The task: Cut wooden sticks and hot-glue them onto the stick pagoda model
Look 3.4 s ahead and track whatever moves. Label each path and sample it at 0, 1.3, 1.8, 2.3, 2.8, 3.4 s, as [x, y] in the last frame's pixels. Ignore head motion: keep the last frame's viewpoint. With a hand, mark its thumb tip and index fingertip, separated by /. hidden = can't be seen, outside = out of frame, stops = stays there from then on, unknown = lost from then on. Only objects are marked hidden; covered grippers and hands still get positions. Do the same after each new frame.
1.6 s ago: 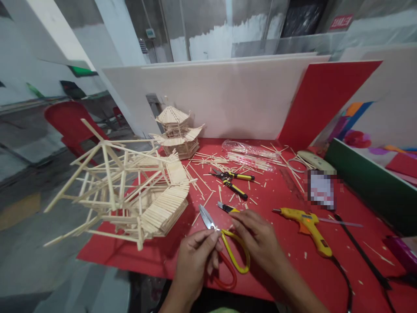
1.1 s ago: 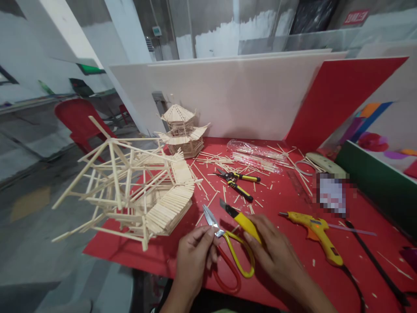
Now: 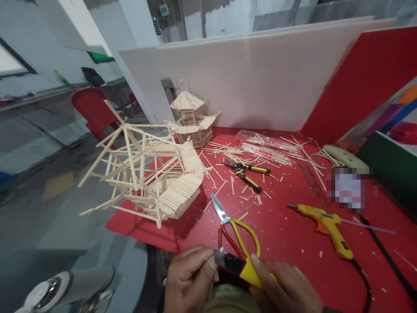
yellow utility knife: [251, 274] hidden [247, 260] [307, 232] [260, 213] [268, 231]
short wooden stick: [218, 251] [218, 242] [217, 237] [194, 247] [212, 224] [206, 230]
left hand: [219, 253]/[217, 286] [211, 235]/[221, 258] [212, 233]/[210, 257] [200, 244]/[192, 273] [211, 220]/[215, 238] [205, 230]/[215, 249]

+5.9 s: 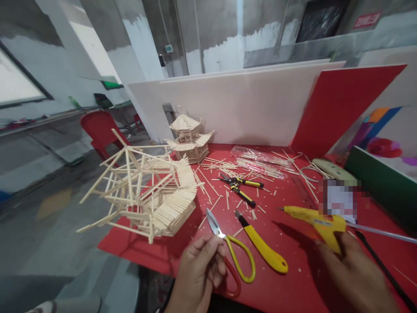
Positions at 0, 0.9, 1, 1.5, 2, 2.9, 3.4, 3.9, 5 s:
yellow hot glue gun: hidden [209, 215] [201, 212] [211, 215] [213, 217] [219, 218] [220, 220] [220, 220] [253, 216]
short wooden stick: [218, 236] [162, 246] [163, 246] [163, 243] [163, 243] [168, 245] [172, 246] [172, 242] [193, 238]
left hand: [222, 238]/[221, 245] [160, 253]/[171, 255] [160, 252]/[171, 254] [163, 248]/[173, 249] [165, 247]/[173, 252] [170, 250]/[173, 254] [174, 249]/[177, 252] [173, 247]/[179, 252] [196, 245]/[199, 247]

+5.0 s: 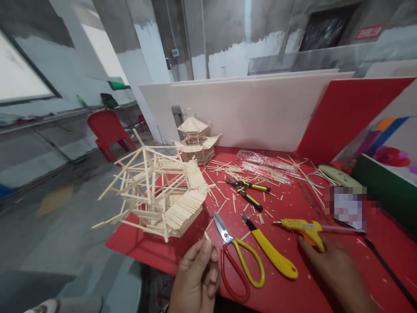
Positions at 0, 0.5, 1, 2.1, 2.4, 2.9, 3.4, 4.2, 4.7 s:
yellow hot glue gun: [264, 219] [279, 218] [201, 205] [201, 206] [201, 206] [204, 206] [198, 204] [263, 189] [313, 242]
short wooden stick: [207, 237] [197, 242] [177, 245] [174, 243] [173, 244] [174, 244] [173, 245] [174, 247] [208, 248]
left hand: [212, 244]/[212, 247] [202, 248]/[203, 252] [178, 252]/[185, 255] [174, 250]/[183, 257] [173, 251]/[181, 257] [174, 251]/[184, 256] [174, 252]/[182, 256] [175, 254]/[183, 257] [210, 258]/[211, 262]

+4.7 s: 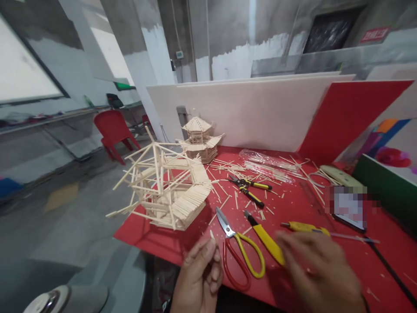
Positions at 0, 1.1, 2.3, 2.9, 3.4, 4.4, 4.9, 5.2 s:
short wooden stick: [212, 236] [206, 233] [194, 233] [180, 225] [173, 222] stops
left hand: [214, 243]/[215, 249] [211, 237]/[209, 248] [196, 237]/[197, 249] [178, 239]/[185, 251] [174, 234]/[179, 247] [176, 231]/[182, 243] [177, 230]/[183, 241] [177, 228]/[185, 233]
right hand: [271, 252]/[263, 244] [216, 243]/[210, 239] [208, 244]/[198, 237] [191, 236]/[182, 230] [183, 230]/[175, 227] [183, 226]/[175, 225] [189, 224]/[178, 218] [192, 224]/[181, 218]

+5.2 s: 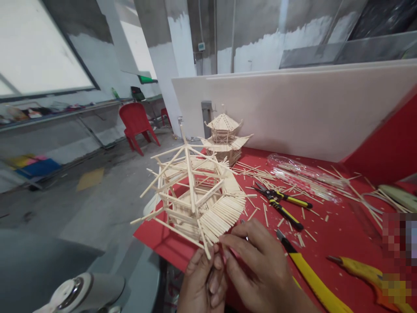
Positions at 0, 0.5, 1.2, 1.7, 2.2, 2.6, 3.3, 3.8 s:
left hand: [212, 251]/[217, 254] [215, 248]/[216, 253] [210, 256]/[210, 263] [197, 259]/[202, 265] unknown
right hand: [232, 251]/[219, 242] [234, 249]/[220, 242] [220, 252]/[212, 244] [216, 249]/[211, 243] [216, 250]/[211, 246] [215, 248]/[210, 241] [215, 247]/[210, 243] [217, 246]/[213, 235]

